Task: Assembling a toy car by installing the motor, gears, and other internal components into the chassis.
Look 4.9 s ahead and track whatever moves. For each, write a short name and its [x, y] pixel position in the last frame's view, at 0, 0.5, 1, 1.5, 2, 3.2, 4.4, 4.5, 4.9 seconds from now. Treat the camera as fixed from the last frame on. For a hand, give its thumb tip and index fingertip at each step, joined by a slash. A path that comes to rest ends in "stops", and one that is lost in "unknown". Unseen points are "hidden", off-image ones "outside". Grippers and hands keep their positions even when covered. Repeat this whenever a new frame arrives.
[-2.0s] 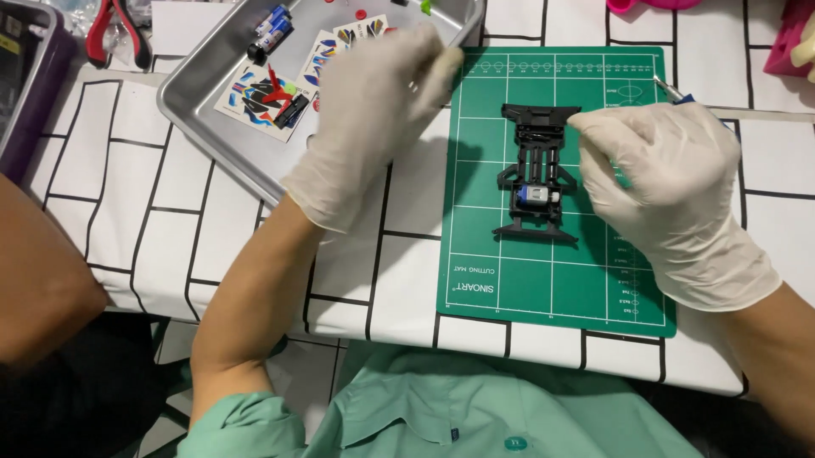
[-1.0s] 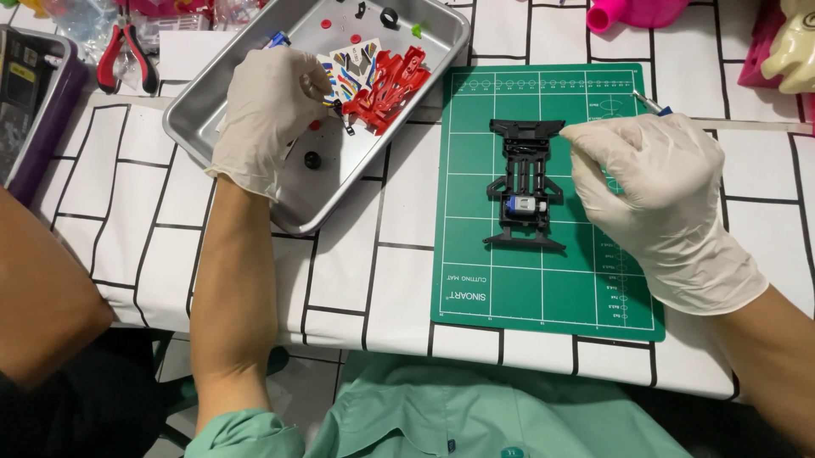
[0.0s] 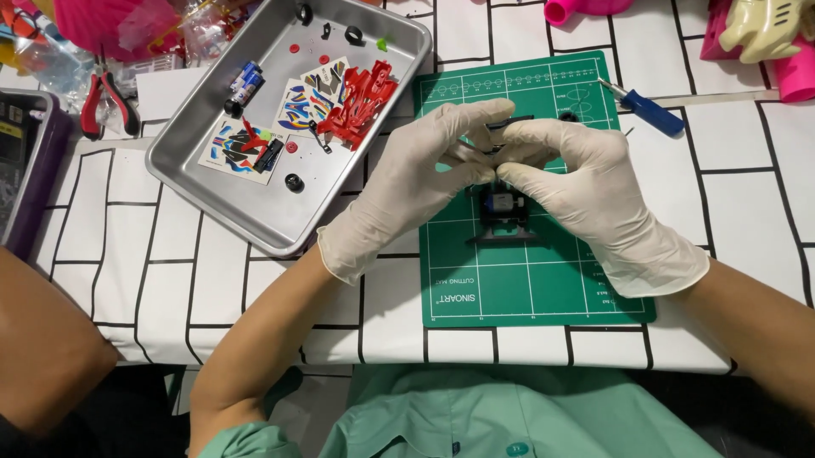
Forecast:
left hand: [484, 169]/[506, 108] [486, 159]/[478, 104] [490, 165]/[488, 121] [491, 167]/[483, 138] [489, 166]/[485, 118] [488, 171]/[483, 114] [485, 180]/[487, 116] stops
right hand: [499, 169]/[494, 137] [513, 128]/[510, 112] [511, 133]/[497, 119] [509, 132]/[493, 124] [510, 133]/[492, 128] [502, 134]/[491, 133] [506, 141]/[483, 126] [505, 138]/[483, 133] [497, 138]/[489, 135]

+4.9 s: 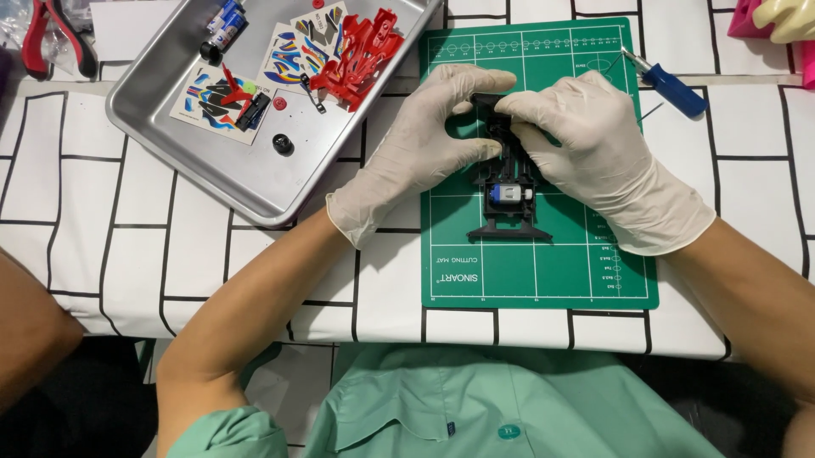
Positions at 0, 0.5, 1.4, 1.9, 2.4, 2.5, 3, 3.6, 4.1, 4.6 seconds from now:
left hand: [494, 153]/[512, 82] [494, 148]/[506, 89] [498, 152]/[496, 107] [494, 149]/[496, 119] [496, 141]/[488, 125] [495, 141]/[488, 125] [498, 144]/[495, 121] [476, 100]/[488, 75] [374, 25]/[364, 35] [261, 106]/[249, 82]
right hand: [515, 107]/[507, 103] [524, 112]/[507, 99] [521, 120]/[511, 100] [521, 120]/[511, 91] [523, 116]/[521, 86] [520, 118]/[520, 85] [524, 118]/[519, 89] [554, 103]/[551, 80] [646, 58]/[637, 40] [697, 35]/[683, 5]

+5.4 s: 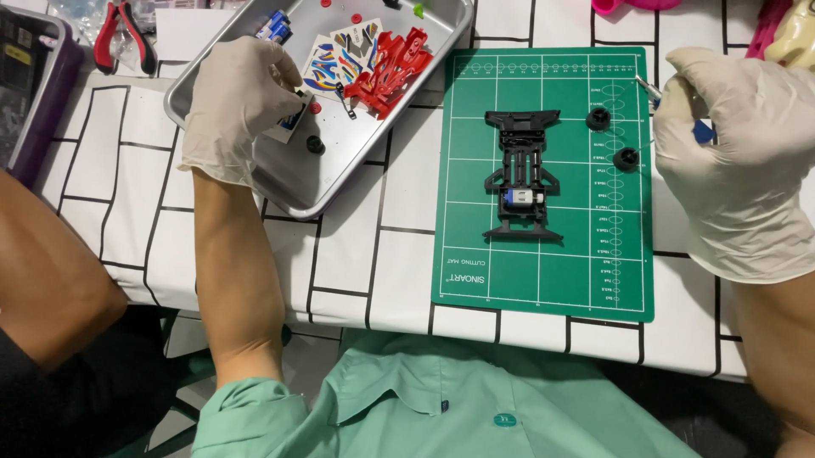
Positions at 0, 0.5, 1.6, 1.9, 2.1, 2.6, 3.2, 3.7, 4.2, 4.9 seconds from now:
black plastic gear cover: [293, 109] [374, 56] [533, 126] [528, 126] [525, 127] [521, 129] [519, 131] [520, 130] stops
left hand: [291, 101]/[296, 89] [378, 74]/[399, 59] [518, 143]/[520, 116] [509, 140]/[512, 123] [508, 144]/[508, 124] [507, 148]/[505, 131] [500, 150]/[508, 133] [503, 144]/[509, 135] [506, 141]/[510, 132] [502, 139]/[512, 126]
right hand: [707, 72]/[676, 64] [680, 88]/[655, 75] [544, 128]/[542, 123] [543, 126]/[539, 128] [541, 128]/[537, 129] [541, 128]/[535, 132] [546, 135]/[534, 135] [561, 146]/[535, 133] [564, 148]/[536, 132] [566, 154]/[535, 129]

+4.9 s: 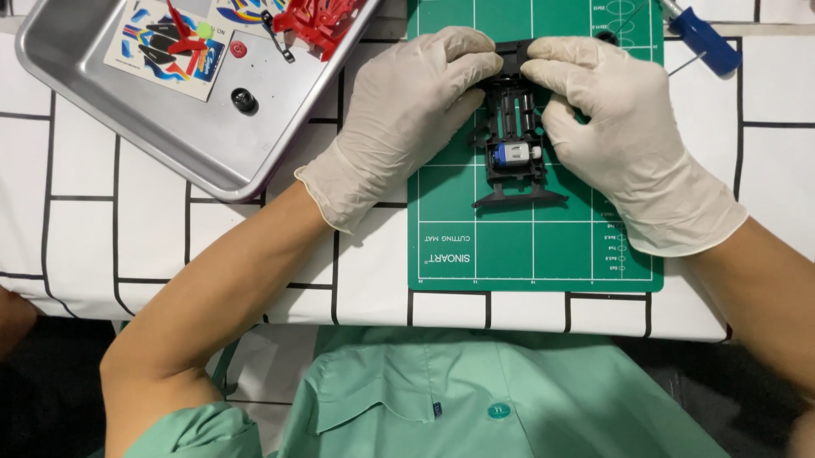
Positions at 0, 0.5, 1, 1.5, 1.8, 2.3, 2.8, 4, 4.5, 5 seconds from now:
left hand: [481, 81]/[493, 62] [484, 79]/[493, 55] [482, 71]/[493, 55] outside unknown
right hand: [561, 96]/[523, 64] [558, 102]/[526, 58] [542, 99]/[525, 53] [545, 96]/[525, 49] [547, 91]/[527, 51] [550, 94]/[529, 52] [548, 98]/[528, 56] [615, 73]/[579, 43] outside [712, 73]/[681, 16]

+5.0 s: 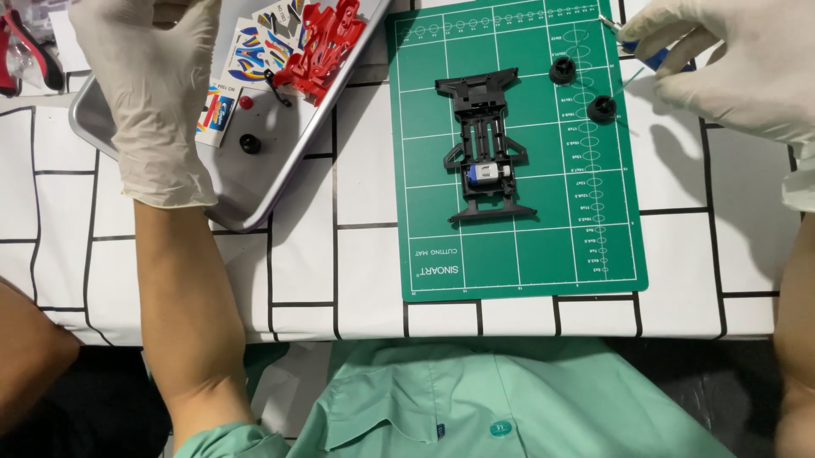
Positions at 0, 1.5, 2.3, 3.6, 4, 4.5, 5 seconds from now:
black toy car chassis with motor: [484, 146] [484, 146] [481, 137] [482, 148] [476, 150] [478, 118] [457, 93]
black plastic gear cover: [479, 94] [479, 94] [479, 94] [481, 98] [480, 99] [481, 58] [450, 37]
small light green gear: hidden hidden hidden [498, 185] [495, 175] [492, 163] [480, 142]
black wheel with metal axle: [601, 109] [576, 133] [572, 175] [557, 177] [551, 181] [556, 166] [553, 141]
right hand: [661, 86]/[625, 40] [573, 144]/[552, 132] [560, 182]/[554, 186] [546, 182]/[534, 186] [537, 185]/[529, 189] [540, 158]/[539, 170] [525, 147]/[514, 139]

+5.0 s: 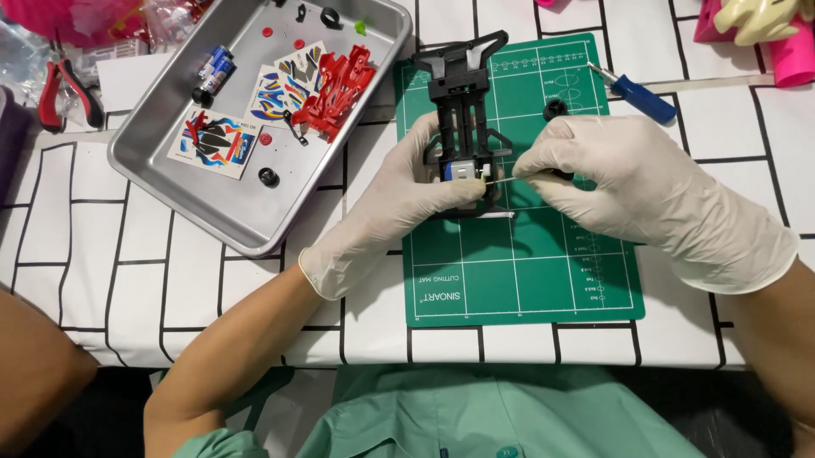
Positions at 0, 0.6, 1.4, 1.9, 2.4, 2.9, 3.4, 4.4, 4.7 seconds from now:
black toy car chassis with motor: [465, 130] [447, 114] [453, 121] [457, 128] [457, 132] [456, 134] [458, 129] stops
black plastic gear cover: [458, 80] [437, 64] [446, 73] [452, 83] [453, 88] [452, 90] [453, 84] stops
black wheel with metal axle: [555, 173] [560, 168] [558, 172] [549, 182] [540, 189] [536, 192] [536, 188] [546, 178] [543, 173]
left hand: [485, 186]/[474, 126] [471, 171]/[465, 112] [475, 174]/[469, 122] [485, 180]/[468, 126] [489, 184]/[472, 131] [491, 184]/[473, 133] [493, 183]/[479, 131] [483, 186]/[468, 124] [479, 186]/[464, 122]
right hand: [529, 178]/[518, 171] [514, 166]/[505, 161] [509, 173]/[499, 168] [503, 172]/[492, 174] [500, 175]/[487, 178] [494, 176]/[488, 187] [498, 172]/[495, 183] [505, 170]/[494, 174] [502, 169]/[492, 174]

